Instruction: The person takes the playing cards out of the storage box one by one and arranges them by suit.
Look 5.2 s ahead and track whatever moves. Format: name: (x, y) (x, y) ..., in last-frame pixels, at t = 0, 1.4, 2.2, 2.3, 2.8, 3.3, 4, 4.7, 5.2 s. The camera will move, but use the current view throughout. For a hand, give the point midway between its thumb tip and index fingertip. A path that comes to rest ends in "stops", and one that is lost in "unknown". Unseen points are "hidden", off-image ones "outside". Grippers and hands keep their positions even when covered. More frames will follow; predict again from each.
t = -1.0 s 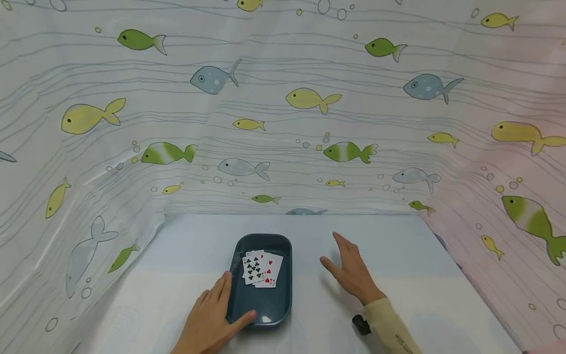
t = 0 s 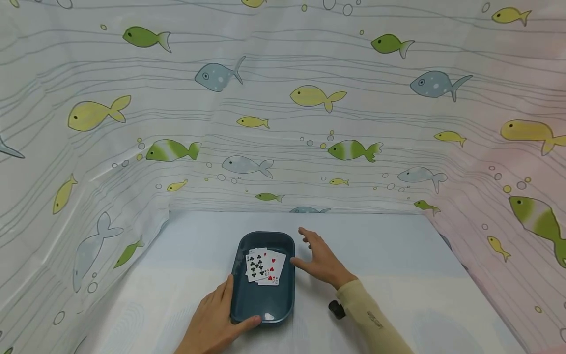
eight of clubs playing card: (256, 266) (256, 266) (255, 265) (255, 266) (254, 265) (254, 263) (270, 248) (296, 238) (310, 244)
right hand: (289, 245) (251, 259) (249, 262) (249, 263) (248, 264) (248, 264) (265, 249) (293, 240) (306, 246)

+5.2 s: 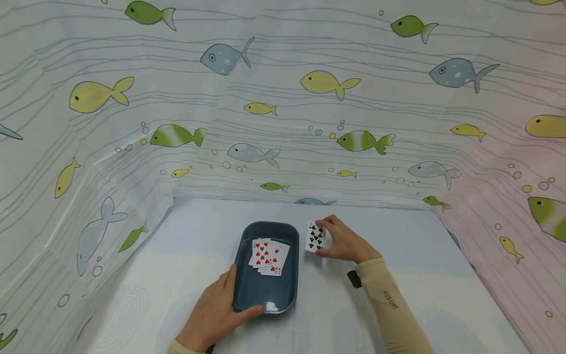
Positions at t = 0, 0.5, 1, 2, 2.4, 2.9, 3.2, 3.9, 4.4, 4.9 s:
eight of clubs playing card: (315, 238) (318, 251) stops
right hand: (311, 239) (313, 253) (312, 258) (310, 251) (303, 239) (293, 231) (283, 231) (266, 241) (256, 251) (255, 252)

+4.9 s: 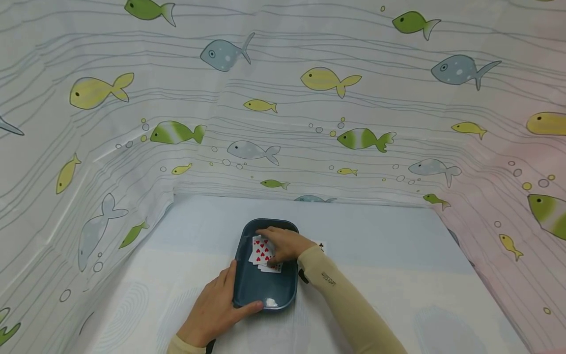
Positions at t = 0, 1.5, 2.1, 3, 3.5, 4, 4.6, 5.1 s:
nine of hearts playing card: (262, 250) (261, 249) (263, 248) (274, 244) (284, 242) (300, 241) (319, 239) (335, 245)
right hand: (255, 249) (255, 250) (257, 248) (268, 244) (278, 243) (294, 241) (315, 239) (330, 244)

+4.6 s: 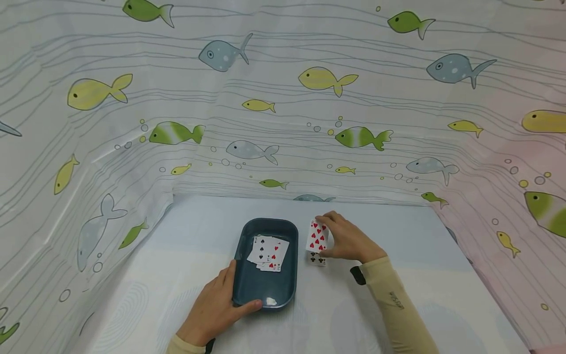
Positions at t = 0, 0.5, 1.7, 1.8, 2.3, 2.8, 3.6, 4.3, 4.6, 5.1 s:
nine of hearts playing card: (317, 237) (333, 243) (339, 253) stops
right hand: (313, 238) (328, 243) (335, 256) (335, 257) (335, 256) (326, 246) (304, 236) (276, 238) (270, 239) (265, 242)

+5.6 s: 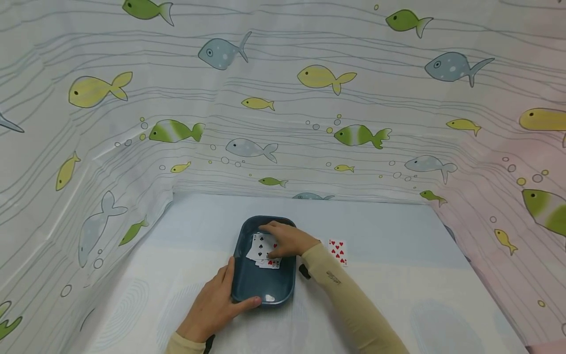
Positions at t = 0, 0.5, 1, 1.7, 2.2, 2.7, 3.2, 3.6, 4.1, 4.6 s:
three of spades playing card: (261, 247) (262, 247) (262, 247) (262, 246) (263, 244) (262, 244) (264, 242) (271, 241) (284, 237) (304, 233)
right hand: (257, 244) (254, 247) (254, 247) (255, 246) (257, 242) (256, 244) (260, 242) (267, 241) (281, 238) (303, 234)

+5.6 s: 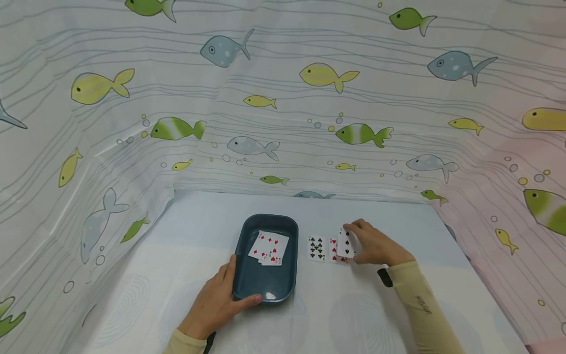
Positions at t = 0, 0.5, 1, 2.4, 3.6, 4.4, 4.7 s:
three of spades playing card: (347, 243) (358, 251) stops
right hand: (346, 244) (358, 252) (359, 255) (347, 240) (303, 221) (274, 225) (263, 232)

